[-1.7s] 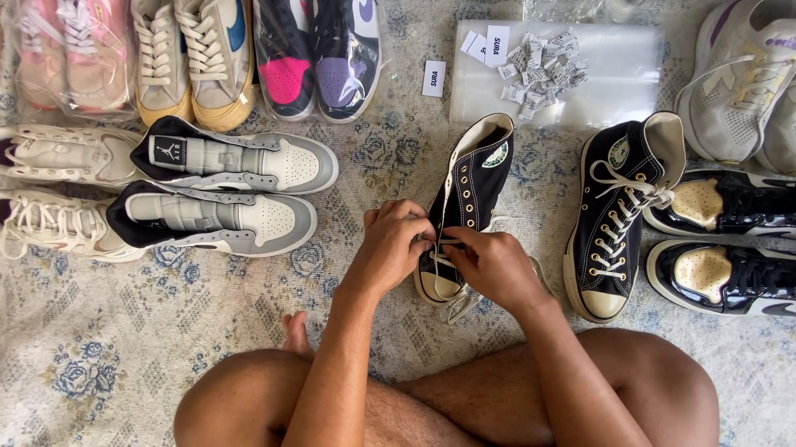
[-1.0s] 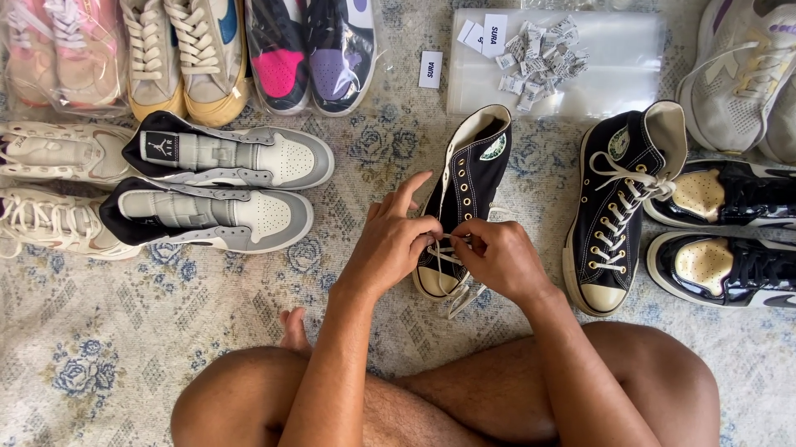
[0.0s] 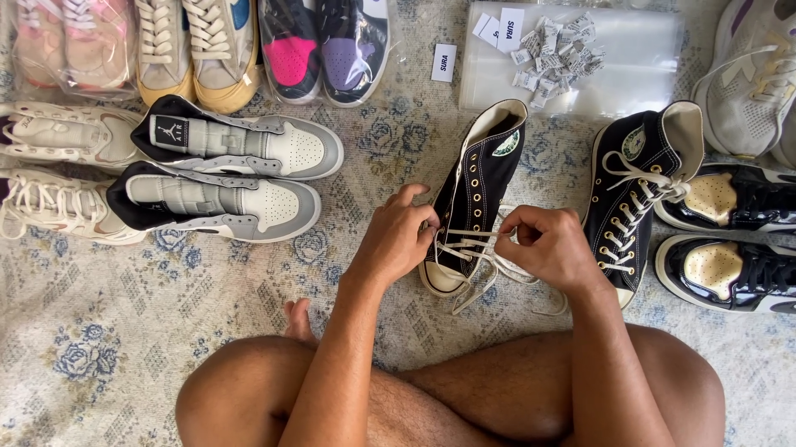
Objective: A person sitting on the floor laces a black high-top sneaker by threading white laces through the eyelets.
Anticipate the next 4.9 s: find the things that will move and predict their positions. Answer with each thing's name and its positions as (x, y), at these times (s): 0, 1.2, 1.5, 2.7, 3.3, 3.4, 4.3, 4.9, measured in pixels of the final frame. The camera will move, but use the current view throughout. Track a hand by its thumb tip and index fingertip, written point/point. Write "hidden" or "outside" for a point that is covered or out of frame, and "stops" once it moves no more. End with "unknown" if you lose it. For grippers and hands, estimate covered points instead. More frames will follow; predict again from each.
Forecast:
white shoelace: (475, 245) (477, 247) (469, 250) (449, 239) (424, 213) (422, 214) (425, 227) (436, 229)
left hand: (431, 231)/(432, 231) (442, 266)/(450, 266) (426, 259)/(422, 256) (427, 209)/(418, 200) (360, 168)/(340, 147) (361, 168)/(334, 143) (349, 167)/(333, 156) (341, 169)/(333, 162)
right hand: (504, 243)/(506, 238) (490, 242)/(491, 231) (487, 240)/(491, 231) (486, 245)/(491, 242) (486, 244)/(492, 240) (486, 243)/(490, 240) (487, 244)/(493, 241) (508, 242)/(514, 243)

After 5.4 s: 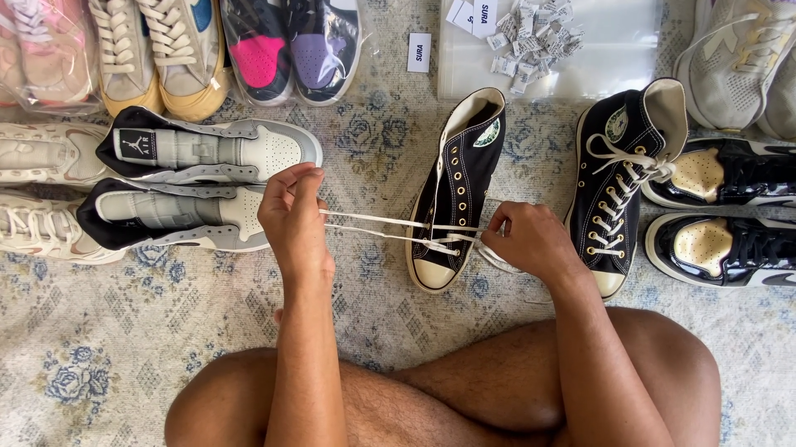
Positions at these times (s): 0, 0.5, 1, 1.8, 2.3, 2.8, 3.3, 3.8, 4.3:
white shoelace: (417, 230) (417, 229) (417, 230) (418, 231) (454, 237) (434, 239) (435, 238) (449, 237) (456, 236)
left hand: (320, 174)/(312, 168) (320, 173)/(311, 164) (320, 173)/(311, 166) (320, 172)/(311, 165) (333, 170)/(316, 158) (414, 243)/(421, 232) (416, 238)/(412, 235) (414, 234)/(411, 233) (419, 226)/(415, 227)
right hand: (491, 240)/(499, 239) (490, 240)/(497, 240) (488, 240)/(495, 241) (492, 242)/(499, 243) (507, 240)/(513, 243) (460, 231)/(452, 215) (450, 239)/(449, 234) (485, 244)/(486, 237) (501, 241)/(501, 240)

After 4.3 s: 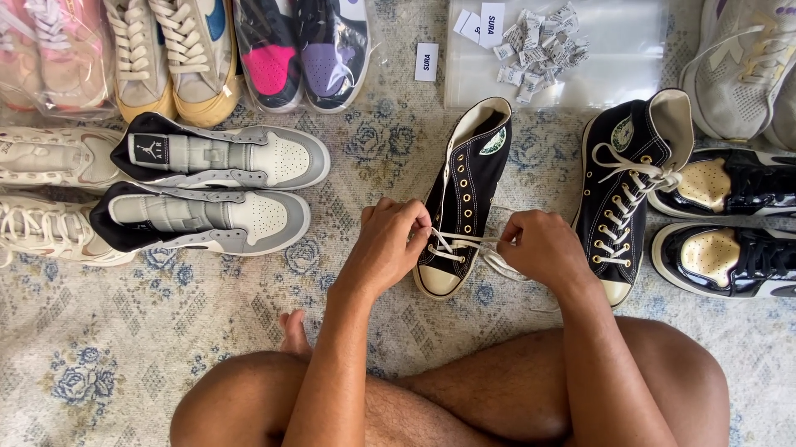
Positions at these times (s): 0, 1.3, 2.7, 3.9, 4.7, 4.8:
white shoelace: (463, 243) (453, 243) (441, 245) (473, 245) (482, 244) (482, 243)
left hand: (426, 233)/(423, 234) (419, 233)/(417, 236) (426, 235)/(427, 237) (451, 231)/(434, 226) (461, 253)/(453, 241) (462, 250)/(453, 238)
right hand: (508, 249)/(508, 248) (487, 241)/(487, 241) (452, 246)/(449, 237) (498, 250)/(504, 247) (503, 232)/(507, 230) (501, 231)/(505, 230)

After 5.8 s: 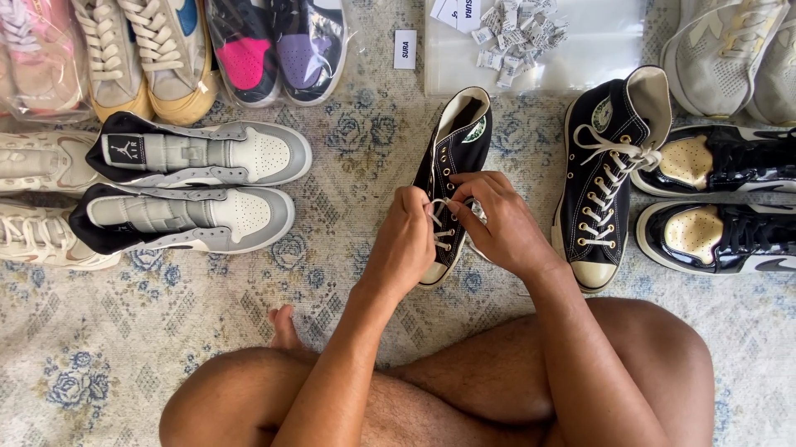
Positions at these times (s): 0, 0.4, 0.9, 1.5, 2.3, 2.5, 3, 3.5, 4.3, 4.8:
white shoelace: (442, 209) (440, 208) (436, 205) (441, 207) (430, 206) (430, 206) (431, 206) (421, 204) (424, 203) (429, 205)
left hand: (422, 212)/(428, 209) (425, 209)/(431, 211) (415, 203)/(418, 205) (428, 203)/(426, 182) (399, 196)/(394, 171) (401, 190)/(398, 168) (403, 191)/(398, 168) (377, 195)/(370, 176) (384, 189)/(388, 172) (394, 190)/(401, 175)

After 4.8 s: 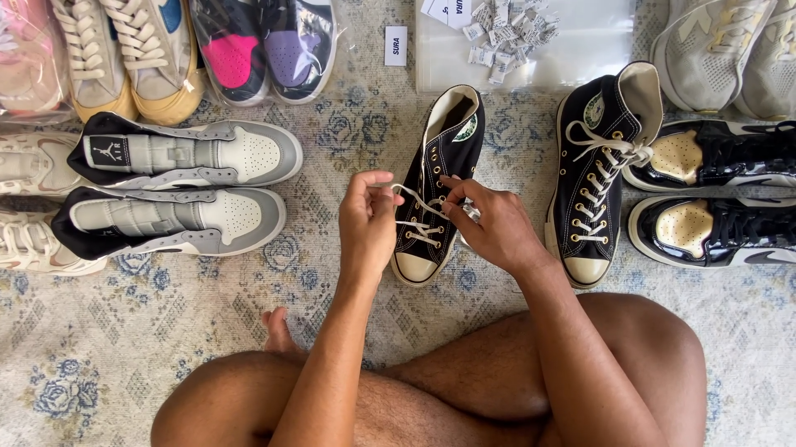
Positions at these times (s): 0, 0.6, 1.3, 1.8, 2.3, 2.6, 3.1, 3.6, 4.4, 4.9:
black high-top sneaker: (438, 185) (437, 184) (441, 182) (442, 181) (438, 182) (444, 181) (443, 175) (443, 175) (451, 170) (456, 176)
white shoelace: (420, 205) (420, 204) (436, 212) (433, 210) (433, 210) (439, 209) (448, 241) (458, 299) (476, 240) (471, 202)
left hand: (385, 191)/(393, 175) (383, 195)/(393, 183) (439, 223)/(431, 217) (417, 229)/(425, 217) (414, 208)/(415, 198) (424, 195)/(423, 196) (453, 264)/(458, 254) (457, 330)/(458, 327) (453, 255)/(399, 205) (453, 268)/(413, 215)
right hand: (448, 206)/(455, 209) (447, 208)/(454, 208) (447, 206)/(453, 208) (447, 208)/(455, 207) (459, 191)/(458, 191) (462, 186)/(465, 197) (446, 250)/(461, 213) (472, 297)/(460, 267) (460, 294)/(482, 265) (482, 223)/(477, 211)

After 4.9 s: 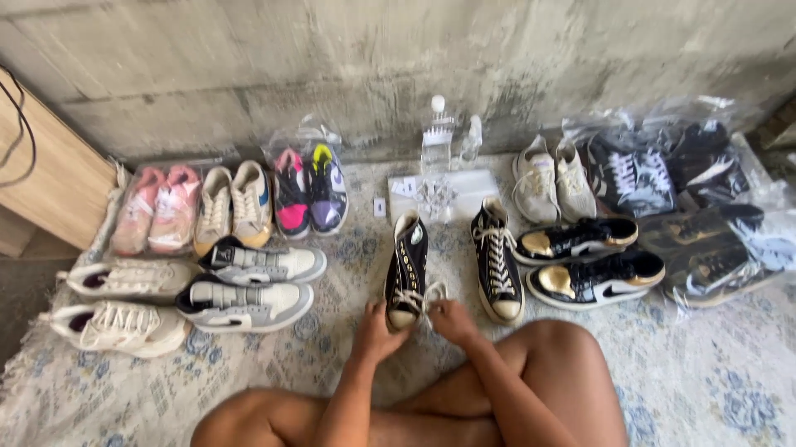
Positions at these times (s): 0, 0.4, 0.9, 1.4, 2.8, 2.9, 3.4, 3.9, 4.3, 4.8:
black high-top sneaker: (407, 271) (408, 278) (401, 300) stops
white shoelace: (423, 298) (416, 302) (420, 323) (406, 322) (391, 333) (393, 326) (407, 306) (403, 304) (368, 302) (367, 313)
left hand: (414, 325)/(387, 302) (391, 313)/(378, 307) (390, 343)/(376, 330) (383, 317)/(378, 302) (389, 256)/(402, 282) (390, 241)/(401, 269) (395, 254)/(415, 275) (389, 256)/(404, 274) (309, 287)/(311, 306) (306, 318)/(301, 335)
right hand: (432, 308)/(429, 307) (427, 311)/(426, 323) (422, 336)/(427, 327) (411, 296)/(440, 318) (374, 221)/(374, 248) (384, 227)/(385, 252) (388, 267)/(403, 285) (394, 268)/(408, 288) (421, 296)/(415, 310) (424, 302)/(425, 296)

